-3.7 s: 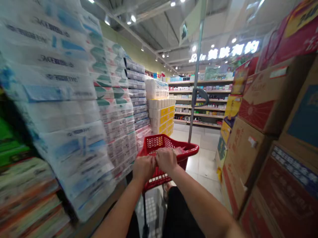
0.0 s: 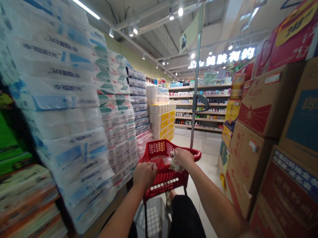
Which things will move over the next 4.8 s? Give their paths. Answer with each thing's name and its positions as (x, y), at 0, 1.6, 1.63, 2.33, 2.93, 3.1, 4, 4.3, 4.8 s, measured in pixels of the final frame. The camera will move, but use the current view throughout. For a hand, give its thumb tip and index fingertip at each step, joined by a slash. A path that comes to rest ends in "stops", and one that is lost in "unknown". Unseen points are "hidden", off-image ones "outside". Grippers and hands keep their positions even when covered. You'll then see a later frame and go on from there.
crumpled whitish cleaning cloth: (174, 163) (169, 166) (169, 166) (156, 165) (162, 168) stops
left hand: (155, 164)/(153, 170) (167, 162)/(168, 156) (166, 162)/(167, 156) (159, 161)/(153, 164) (165, 167)/(160, 167) (164, 166)/(158, 167) (166, 161)/(160, 168) (165, 167)/(159, 168) (166, 167)/(159, 168)
right hand: (176, 152)/(175, 153) (173, 145)/(171, 149) (174, 146)/(173, 151) (176, 151)/(177, 157) (184, 155)/(182, 159) (185, 155)/(183, 158) stops

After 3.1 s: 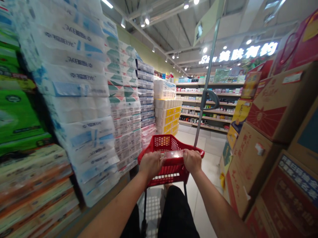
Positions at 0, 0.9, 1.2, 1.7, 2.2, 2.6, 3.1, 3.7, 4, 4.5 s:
left hand: (165, 157)/(160, 157) (168, 153)/(161, 159) (167, 158)/(161, 159) (167, 159)/(160, 159) (167, 157)/(161, 158) (166, 154)/(161, 158) (161, 159)/(157, 160) stops

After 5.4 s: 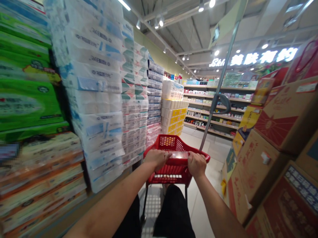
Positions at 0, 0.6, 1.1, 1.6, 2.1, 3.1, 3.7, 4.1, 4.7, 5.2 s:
crumpled whitish cleaning cloth: (167, 156) (166, 157) (166, 157) (166, 159) (165, 157) (164, 157) (165, 154) (164, 156) (164, 149) (164, 149)
left hand: (171, 155)/(164, 159) (170, 154)/(164, 157) (171, 155)/(165, 155) (171, 156)/(164, 155) (170, 156)/(164, 155) (169, 157)/(163, 155) (169, 152)/(163, 156) (168, 154)/(163, 154) (168, 147)/(161, 153) (167, 147)/(161, 154)

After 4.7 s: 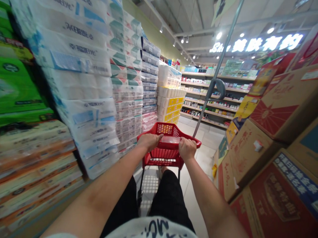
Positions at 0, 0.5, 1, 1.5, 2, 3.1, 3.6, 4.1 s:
crumpled whitish cleaning cloth: (160, 139) (159, 138) (159, 139) hidden hidden (162, 136) (168, 136) (170, 136)
left hand: (163, 137)/(157, 143) (163, 136)/(156, 143) (162, 137)/(157, 142) (161, 137)/(156, 141) (170, 141)/(168, 136) (178, 147)/(179, 138) (188, 150)/(187, 135) (175, 132)/(176, 123)
right hand: (182, 139)/(181, 140) (182, 139)/(181, 140) (182, 139)/(181, 140) (182, 140)/(181, 140) (181, 140)/(179, 138) (180, 140)/(179, 139) (180, 141)/(181, 140) (175, 143)/(175, 134)

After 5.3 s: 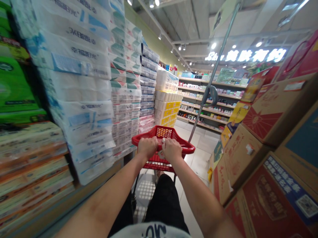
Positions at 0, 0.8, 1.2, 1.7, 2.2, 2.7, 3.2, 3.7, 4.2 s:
crumpled whitish cleaning cloth: (162, 151) (164, 150) (164, 152) (168, 154) (168, 151) (168, 153) stops
right hand: (164, 142)/(165, 142) (166, 143)/(166, 142) (167, 142)/(167, 142) (168, 140)/(169, 144) (170, 141)/(171, 143) (171, 139)/(173, 144) (171, 140)/(173, 143) (173, 140)/(175, 145) (174, 143)/(174, 143)

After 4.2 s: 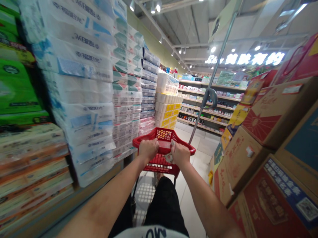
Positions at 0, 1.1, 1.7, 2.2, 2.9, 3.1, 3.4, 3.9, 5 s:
crumpled whitish cleaning cloth: (170, 155) (166, 152) (164, 152) (160, 153) (163, 153) (163, 151) (162, 150) (170, 150) (172, 151)
right hand: (174, 145)/(174, 145) (168, 144)/(168, 141) (165, 144)/(165, 141) (163, 145)/(163, 142) (167, 138)/(166, 137) (166, 139)/(167, 139) (162, 146)/(164, 140) (175, 146)/(175, 147) (171, 160)/(173, 142)

